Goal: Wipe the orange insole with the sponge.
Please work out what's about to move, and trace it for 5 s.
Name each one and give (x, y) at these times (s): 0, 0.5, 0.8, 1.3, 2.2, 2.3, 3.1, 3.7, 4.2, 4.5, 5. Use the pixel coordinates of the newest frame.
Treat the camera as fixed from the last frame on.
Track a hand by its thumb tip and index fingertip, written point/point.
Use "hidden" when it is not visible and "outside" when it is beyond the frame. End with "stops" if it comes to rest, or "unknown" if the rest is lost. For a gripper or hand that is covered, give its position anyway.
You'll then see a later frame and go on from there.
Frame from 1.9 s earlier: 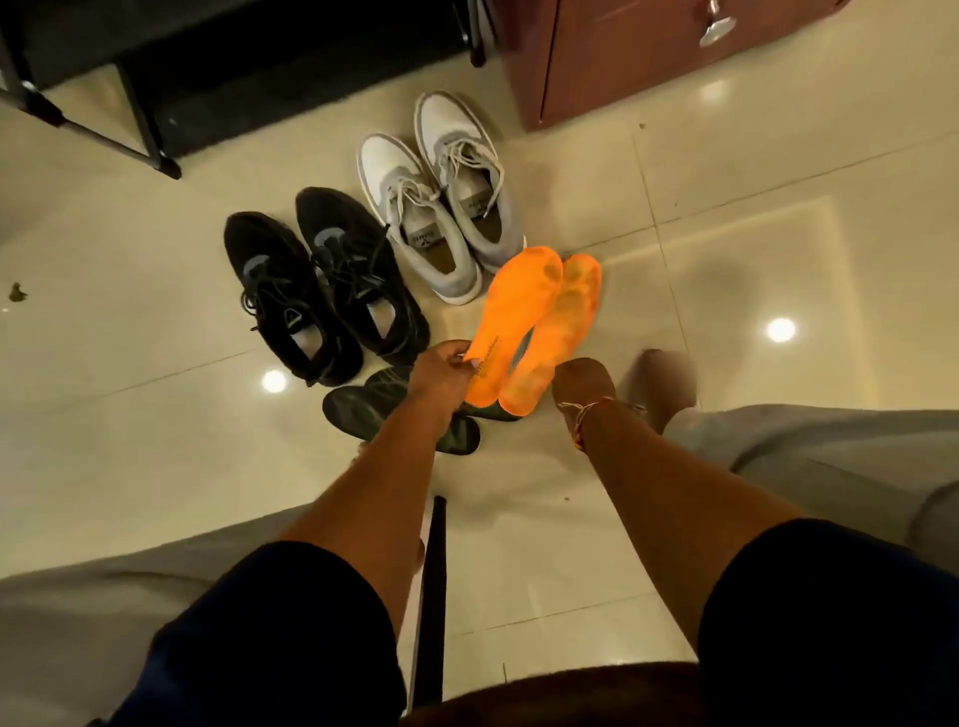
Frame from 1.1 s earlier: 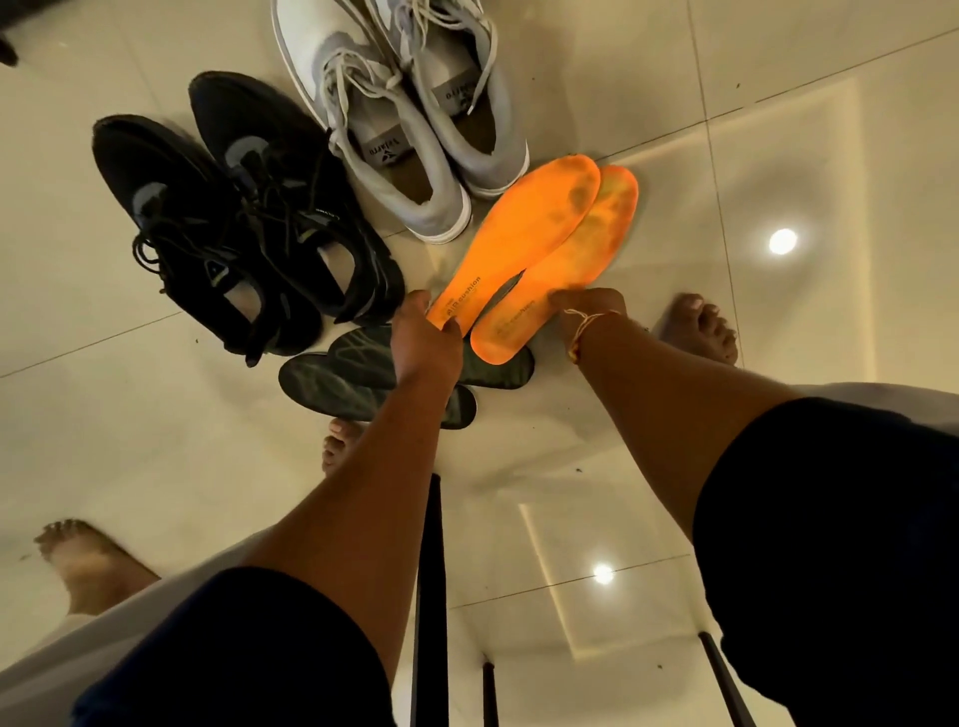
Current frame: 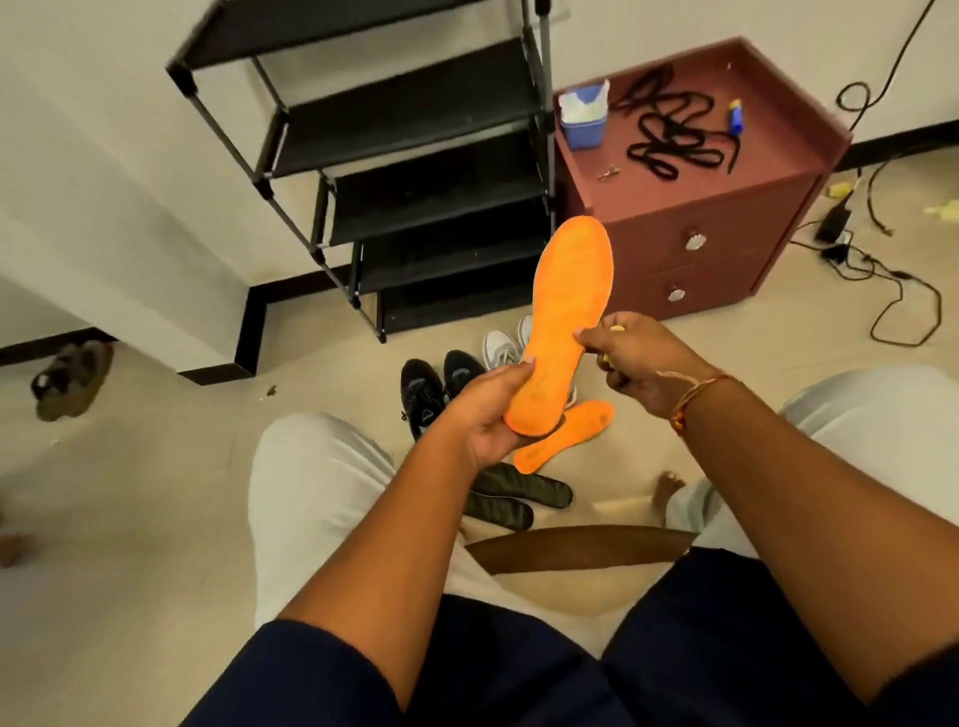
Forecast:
orange insole: (563, 322) (501, 277) (476, 270) (481, 252) (479, 227) (484, 219) (493, 237) (484, 245) (506, 241) (526, 242) (547, 257)
small yellow sponge: (611, 343) (572, 325) (534, 317) (516, 321) (516, 315) (525, 306) (534, 294) (503, 317) (526, 298) (532, 284) (585, 267)
left hand: (538, 361)/(550, 372) (472, 309)/(538, 318) (456, 297)/(514, 296) (466, 294)/(526, 296) (476, 288)/(538, 285) (481, 290)/(536, 286) (483, 290)/(531, 290) (470, 283)/(522, 290) (502, 296)/(549, 297) (519, 297)/(554, 298) (538, 299)/(560, 295)
right hand: (575, 330)/(597, 335) (578, 298)/(551, 312) (546, 309)/(529, 301) (522, 326)/(519, 312) (534, 315)/(518, 316) (538, 308)/(529, 308) (541, 293)/(554, 277) (510, 335)/(512, 314) (533, 295)/(549, 274) (537, 286)/(558, 265) (586, 257)/(611, 246)

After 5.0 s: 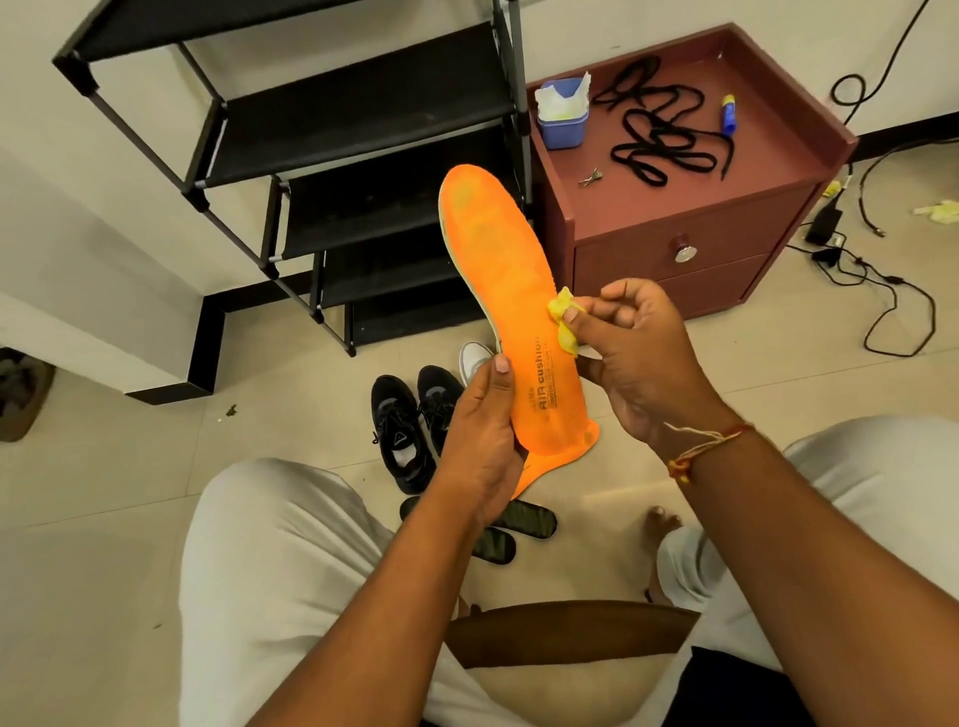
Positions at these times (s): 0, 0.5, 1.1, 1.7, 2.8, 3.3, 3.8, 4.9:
orange insole: (518, 307) (485, 351) (480, 345) (496, 346) (529, 369) (534, 369) (524, 410) (543, 427)
small yellow sponge: (565, 318) (526, 348) (508, 361) (502, 357) (545, 311) (556, 312) (527, 341) (533, 316)
left hand: (508, 361)/(536, 350) (466, 347)/(512, 348) (453, 338)/(512, 343) (457, 343)/(526, 343) (488, 354)/(543, 358) (495, 357)/(541, 357) (459, 343)/(523, 342) (491, 358)/(549, 355)
right hand: (566, 308)/(596, 292) (524, 347)/(528, 330) (515, 368)/(506, 335) (512, 359)/(508, 340) (548, 302)/(550, 299) (565, 307)/(561, 291) (535, 336)/(526, 318) (544, 320)/(537, 310)

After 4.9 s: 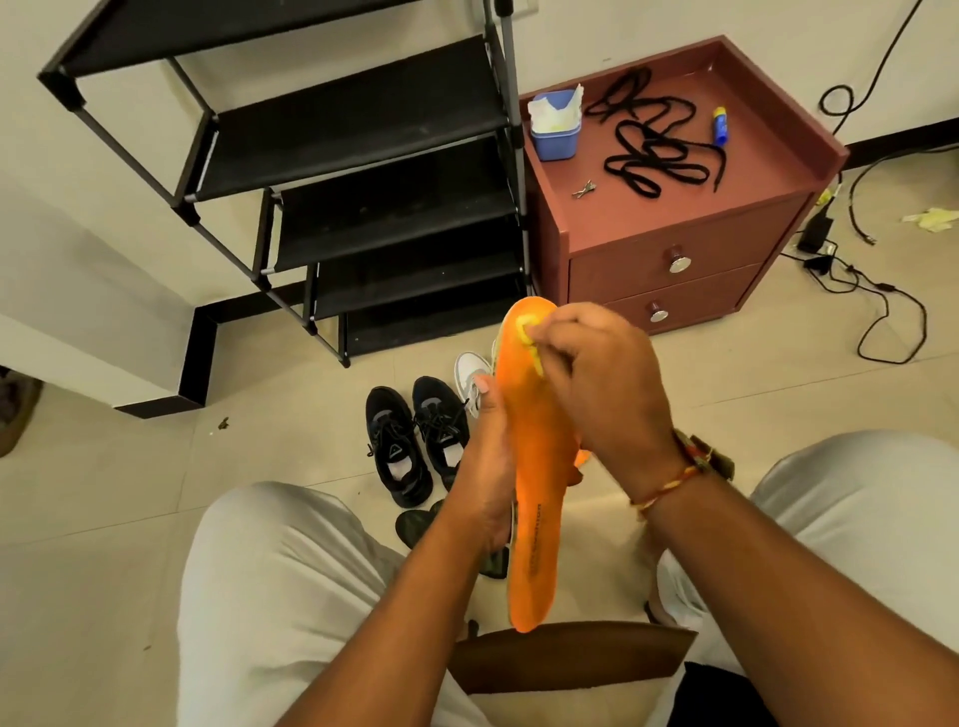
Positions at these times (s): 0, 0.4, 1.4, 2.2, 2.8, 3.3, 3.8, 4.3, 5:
orange insole: (541, 450) (541, 442) (538, 484) (531, 484) (532, 483) (536, 491) (509, 471) (471, 426) (505, 401)
small yellow sponge: (529, 336) (501, 357) (486, 358) (475, 372) (485, 371) (474, 365) (470, 390) (476, 389) (512, 354)
left hand: (487, 381)/(546, 375) (491, 376)/(544, 365) (470, 370)/(537, 364) (457, 370)/(536, 368) (461, 367)/(539, 370) (477, 377)/(539, 371) (429, 361)/(525, 364) (367, 347)/(477, 336) (447, 371)/(522, 367)
right hand: (541, 340)/(533, 330) (515, 360)/(505, 350) (501, 370)/(492, 360) (489, 383)/(479, 370) (496, 380)/(488, 367) (493, 375)/(481, 365) (484, 392)/(472, 384) (482, 394)/(477, 383) (516, 356)/(515, 342)

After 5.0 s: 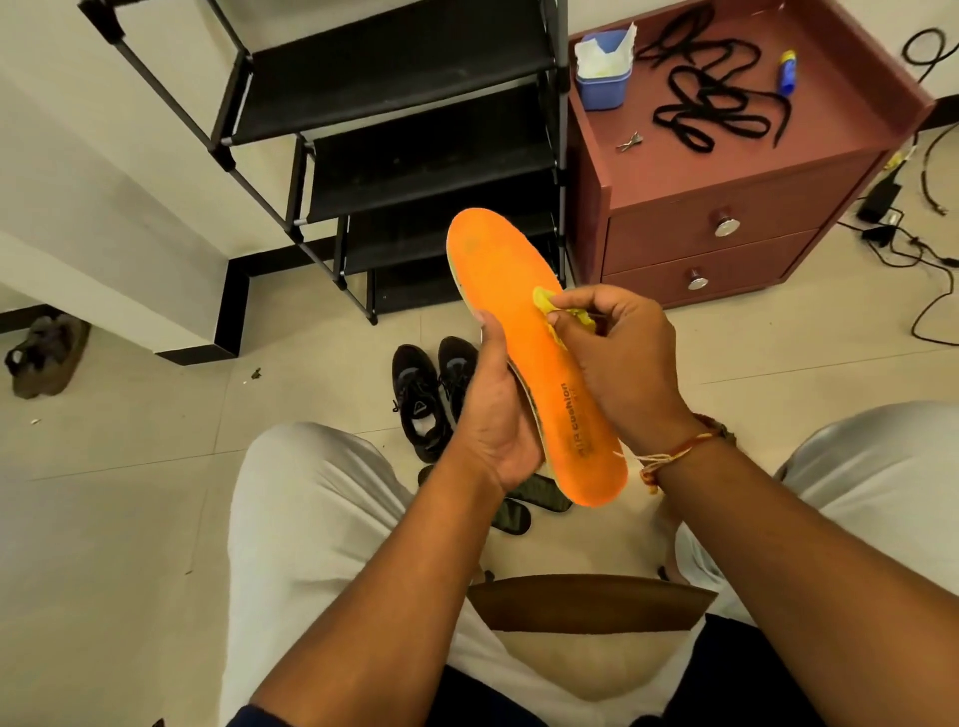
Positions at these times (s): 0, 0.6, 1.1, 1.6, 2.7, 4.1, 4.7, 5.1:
orange insole: (539, 352) (527, 344) (490, 304) (453, 291) (513, 305) (506, 310) (497, 304) (544, 331)
small yellow sponge: (550, 304) (547, 318) (497, 373) (495, 361) (496, 352) (517, 342) (492, 382) (561, 286)
left hand: (483, 319)/(559, 319) (489, 315)/(559, 324) (458, 305)/(540, 310) (428, 306)/(516, 295) (475, 318)/(556, 318) (472, 327)/(553, 326) (463, 313)/(548, 326) (502, 327)/(575, 341)
right hand: (554, 306)/(554, 292) (554, 337)/(545, 308) (511, 386)/(498, 378) (512, 366)/(499, 360) (514, 356)/(496, 353) (532, 340)/(525, 332) (511, 384)/(493, 382) (577, 293)/(571, 284)

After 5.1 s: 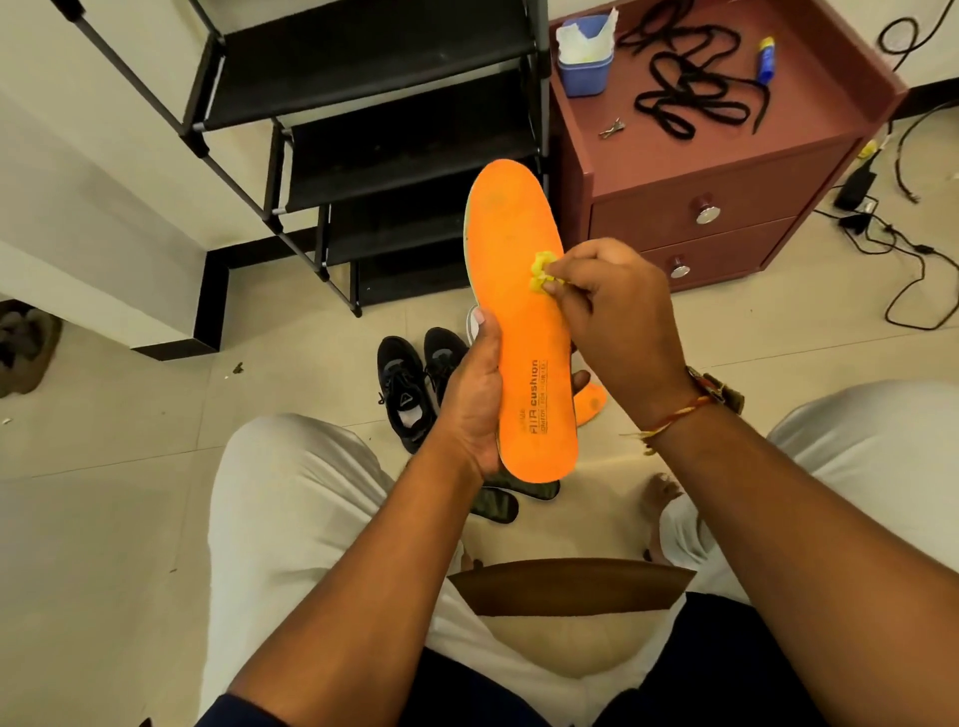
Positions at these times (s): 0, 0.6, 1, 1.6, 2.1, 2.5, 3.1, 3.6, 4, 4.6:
orange insole: (526, 316) (515, 293) (537, 329) (520, 365) (524, 374) (518, 381) (529, 382) (556, 406) (565, 416) (553, 413)
small yellow sponge: (542, 271) (521, 314) (563, 278) (525, 308) (513, 312) (492, 327) (505, 302) (575, 264) (542, 278) (520, 287)
left hand: (483, 313)/(556, 326) (469, 310)/(525, 317) (506, 326)/(552, 333) (443, 301)/(522, 302) (461, 307)/(542, 306) (467, 308)/(537, 314) (488, 318)/(546, 319) (515, 327)/(565, 344) (515, 312)/(538, 291) (512, 309)/(539, 289)
right hand: (558, 278)/(552, 269) (537, 317)/(524, 311) (565, 286)/(564, 275) (532, 310)/(529, 296) (521, 312)/(511, 307) (497, 333)/(486, 321) (515, 311)/(506, 298) (580, 260)/(583, 246) (550, 280)/(548, 260) (529, 297)/(524, 285)

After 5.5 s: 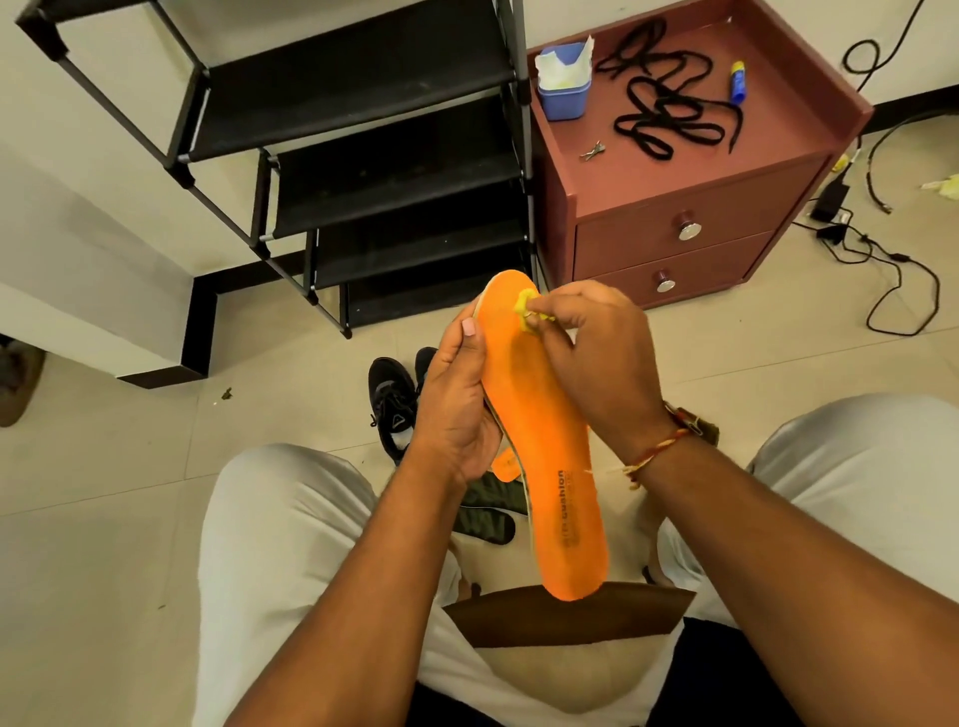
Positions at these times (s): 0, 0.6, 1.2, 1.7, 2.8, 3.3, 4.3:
orange insole: (544, 430) (504, 396) (471, 348) (479, 358) (475, 306) (422, 299) (510, 304)
small yellow sponge: (527, 306) (470, 361) (518, 336) (524, 330) (476, 358) (468, 373) (503, 332)
left hand: (477, 325)/(501, 305) (432, 310)/(453, 292) (380, 303)/(393, 287) (382, 307)/(427, 306) (436, 320)/(522, 323) (393, 310)/(480, 302) (469, 330)/(535, 333)
right hand: (537, 312)/(531, 299) (485, 370)/(473, 358) (522, 344)/(517, 332) (524, 339)/(520, 330) (496, 370)/(475, 361) (480, 384)/(469, 374) (515, 337)/(507, 332)

